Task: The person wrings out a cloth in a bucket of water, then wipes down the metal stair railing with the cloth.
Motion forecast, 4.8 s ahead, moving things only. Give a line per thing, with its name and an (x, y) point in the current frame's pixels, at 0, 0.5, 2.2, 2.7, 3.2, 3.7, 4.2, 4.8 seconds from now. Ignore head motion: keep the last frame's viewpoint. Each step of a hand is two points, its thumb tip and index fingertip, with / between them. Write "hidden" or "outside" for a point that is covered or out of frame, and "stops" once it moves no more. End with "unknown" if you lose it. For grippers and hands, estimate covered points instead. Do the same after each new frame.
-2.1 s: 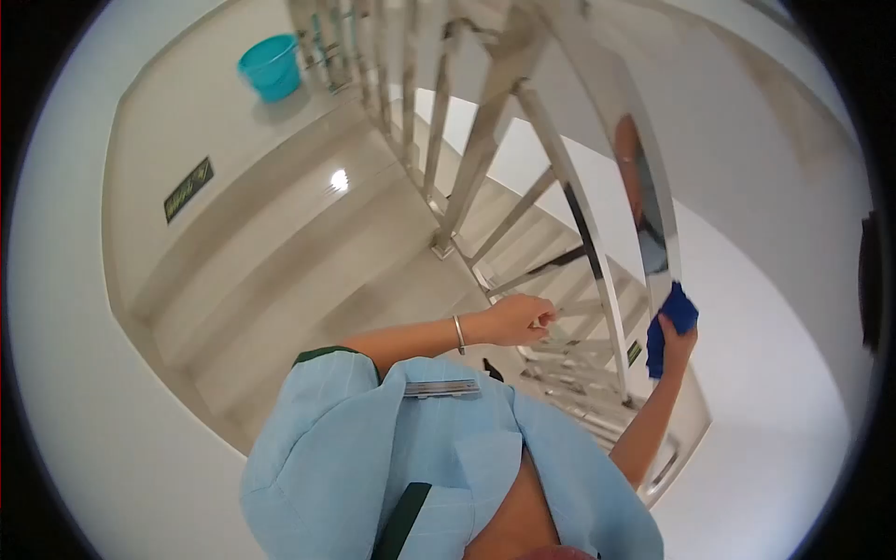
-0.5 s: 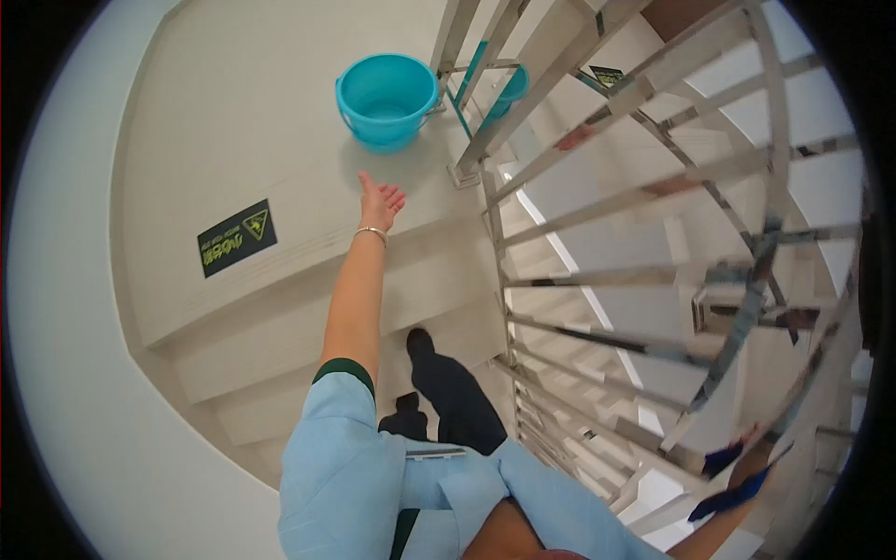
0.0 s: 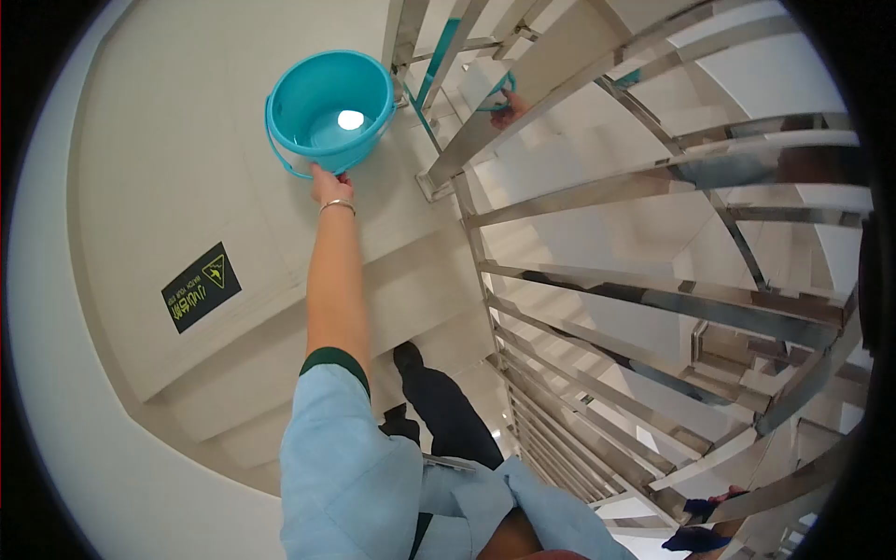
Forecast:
turquoise plastic bucket: (330, 111) (325, 151) hidden (434, 479) (457, 476) (470, 455) stops
dark blue cloth: (696, 539) (693, 532) hidden outside outside (475, 531) (471, 470) (449, 431)
left hand: (303, 160)/(324, 164) (288, 111)/(299, 132) unknown
right hand: (770, 429)/(763, 417) (694, 535)/(692, 525) unknown

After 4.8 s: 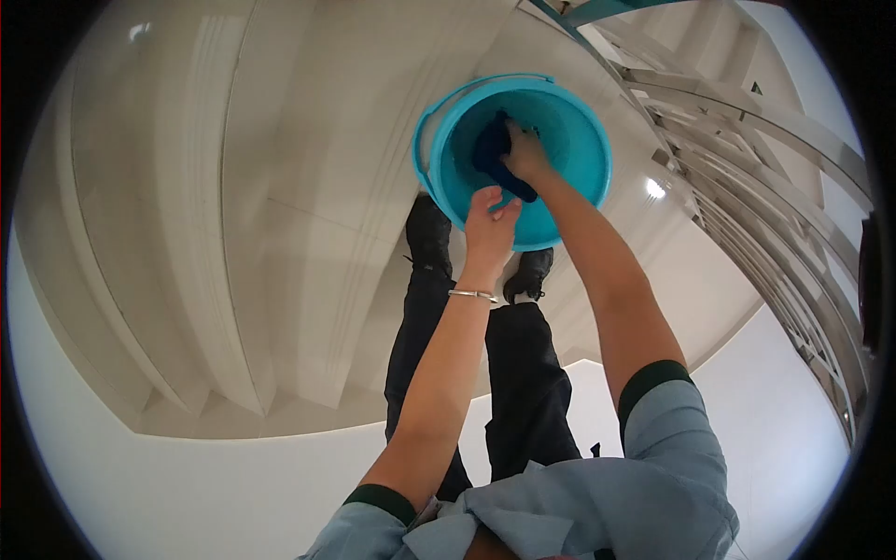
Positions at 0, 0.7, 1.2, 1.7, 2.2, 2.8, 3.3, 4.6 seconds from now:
dark blue cloth: (496, 154) (514, 201) (510, 166) (494, 149) (503, 180) (509, 175) (506, 182) (507, 167)
left hand: (518, 203)/(500, 190) (481, 168)/(506, 166) (485, 162)/(484, 158) (481, 158)/(485, 165) (501, 163)/(509, 158) (485, 157)/(490, 164) (503, 170)/(501, 162) (498, 162)/(495, 151)
right hand: (501, 152)/(507, 120) (504, 225)/(507, 219) (530, 139)/(537, 136) (512, 181)/(516, 161) (501, 158)/(515, 169) (517, 190)/(514, 180) (507, 149)/(517, 159) (519, 134)/(527, 135)

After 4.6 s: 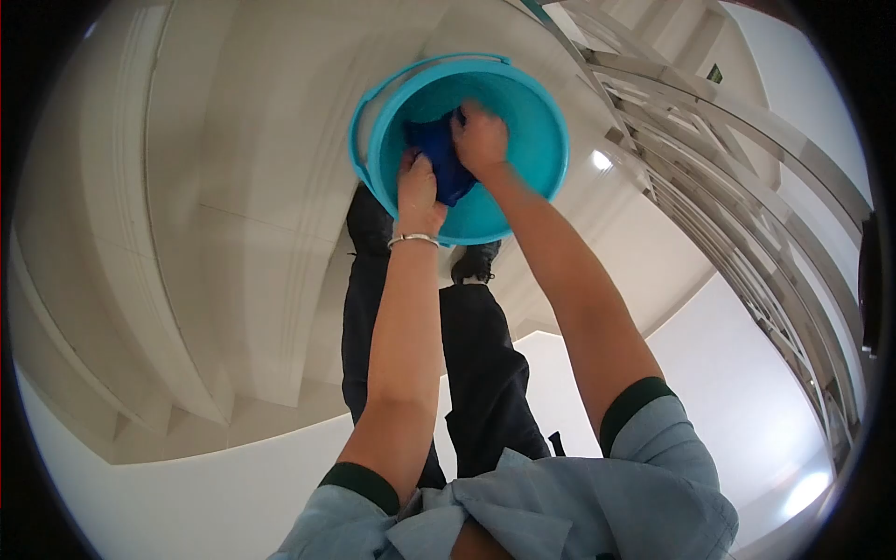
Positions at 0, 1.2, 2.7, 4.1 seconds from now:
dark blue cloth: (441, 153) (449, 140) (456, 170) (495, 156)
left hand: (431, 147)/(430, 135) (440, 144)/(422, 145) (432, 142)/(451, 142) (509, 201)/(499, 198)
right hand: (456, 116)/(465, 117) (469, 112)/(476, 105) (455, 152)/(464, 150) (506, 204)/(509, 181)

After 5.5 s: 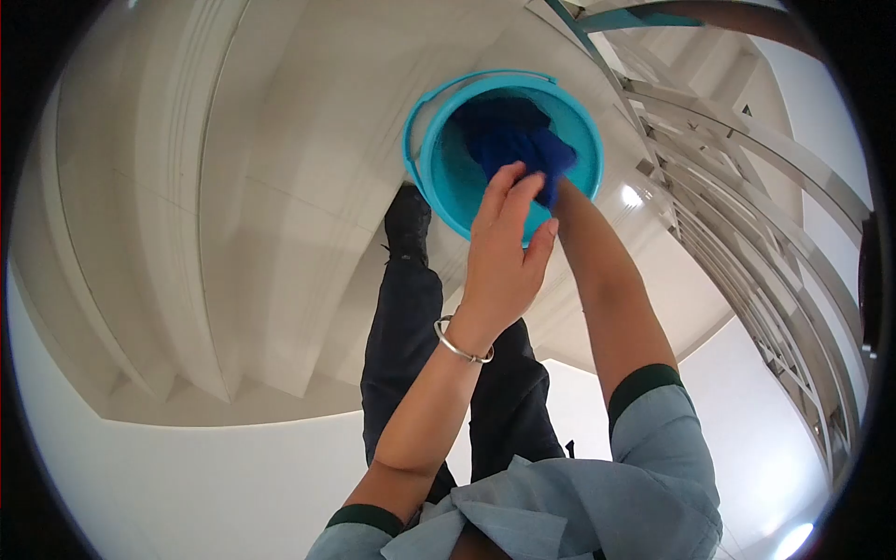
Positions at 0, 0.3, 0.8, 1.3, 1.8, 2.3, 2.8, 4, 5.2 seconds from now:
dark blue cloth: (518, 146) (496, 137) (520, 210) (494, 160) (527, 281) (529, 201) (526, 204) (547, 205) (547, 209)
left hand: (559, 232)/(547, 196) (519, 197)/(493, 180) (471, 178)/(496, 186) (480, 186)/(493, 203) (515, 200)/(527, 207) (493, 201)/(523, 195) (545, 212)/(535, 208) (543, 218)/(561, 217) (549, 215)/(564, 225)
right hand: (491, 146)/(491, 135) (518, 175)/(519, 158) (549, 270)/(545, 241) (521, 193)/(507, 181) (589, 372)/(584, 382) (551, 143)/(526, 136) (518, 146)/(525, 134) (558, 146)/(554, 134) (598, 116)/(535, 124)

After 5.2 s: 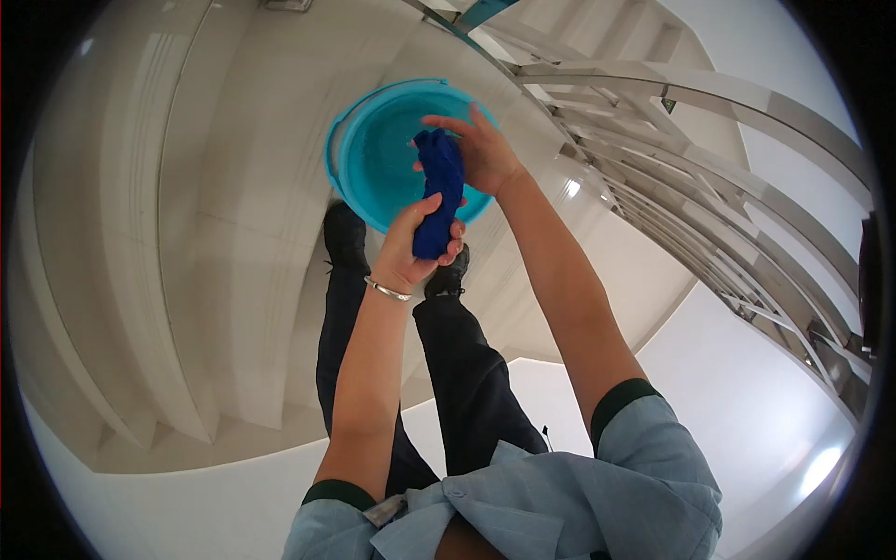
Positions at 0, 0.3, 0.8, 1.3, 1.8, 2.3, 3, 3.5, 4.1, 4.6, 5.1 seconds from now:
dark blue cloth: (440, 190) (441, 195) (433, 186) (421, 185) (420, 174) (446, 170) (448, 189) (447, 184) (427, 196) (427, 195) (437, 164)
left hand: (437, 193)/(459, 203) (409, 199)/(471, 206) (464, 208)/(448, 195) (446, 190)/(427, 179) (445, 190)/(408, 181) (440, 199)/(406, 168) (425, 175)/(413, 166) (494, 245)/(490, 242) (473, 248)/(475, 242) (481, 227)/(482, 217) (453, 226)/(460, 215)
right hand: (471, 101)/(422, 122) (498, 112)/(429, 102) (413, 127)/(404, 126) (423, 121)/(418, 120) (418, 143)/(423, 137) (473, 126)/(475, 123) (507, 134)/(491, 133) (416, 149)/(407, 161) (388, 174)/(391, 181) (398, 159)/(397, 164) (446, 124)/(440, 120)

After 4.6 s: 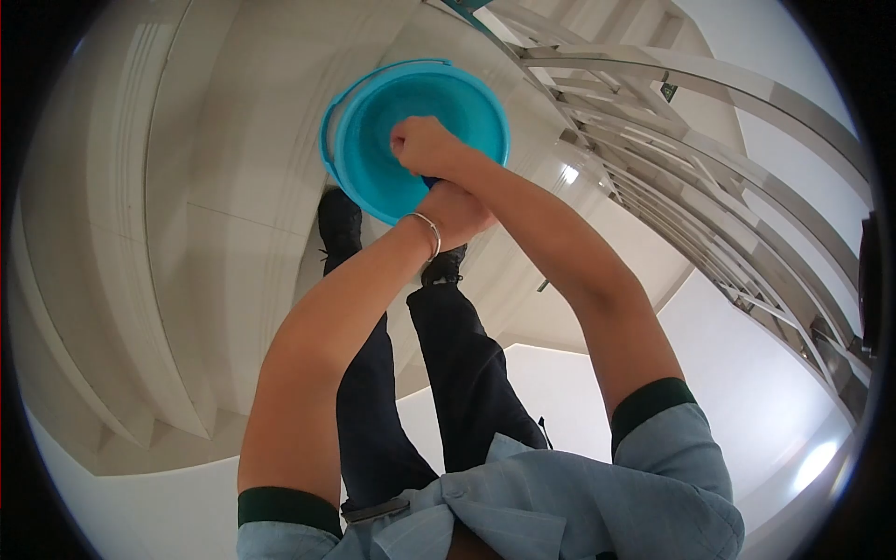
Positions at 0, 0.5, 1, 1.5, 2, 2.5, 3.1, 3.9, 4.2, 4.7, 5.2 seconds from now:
dark blue cloth: (430, 182) (442, 149) (463, 181) (458, 212) (525, 237) (510, 228) (485, 219) (476, 211) (479, 210) (473, 203) (458, 152)
left hand: (486, 215)/(488, 205) (458, 215)/(466, 204) (381, 183)/(426, 201) (397, 173)/(407, 162) (557, 228)/(543, 229) (559, 279)/(554, 293) (546, 265)/(545, 264) (544, 238)/(552, 231) (554, 229)/(564, 215) (540, 214)/(552, 199) (468, 188)/(463, 176)
right hand: (399, 144)/(397, 150) (451, 107)/(445, 103) (542, 95)/(496, 130) (566, 138)/(525, 148) (506, 130)/(495, 156) (443, 167)/(450, 195) (419, 190)/(438, 210) (419, 187)/(437, 200) (424, 187)/(441, 197) (421, 176)/(440, 189) (446, 111)/(444, 120)

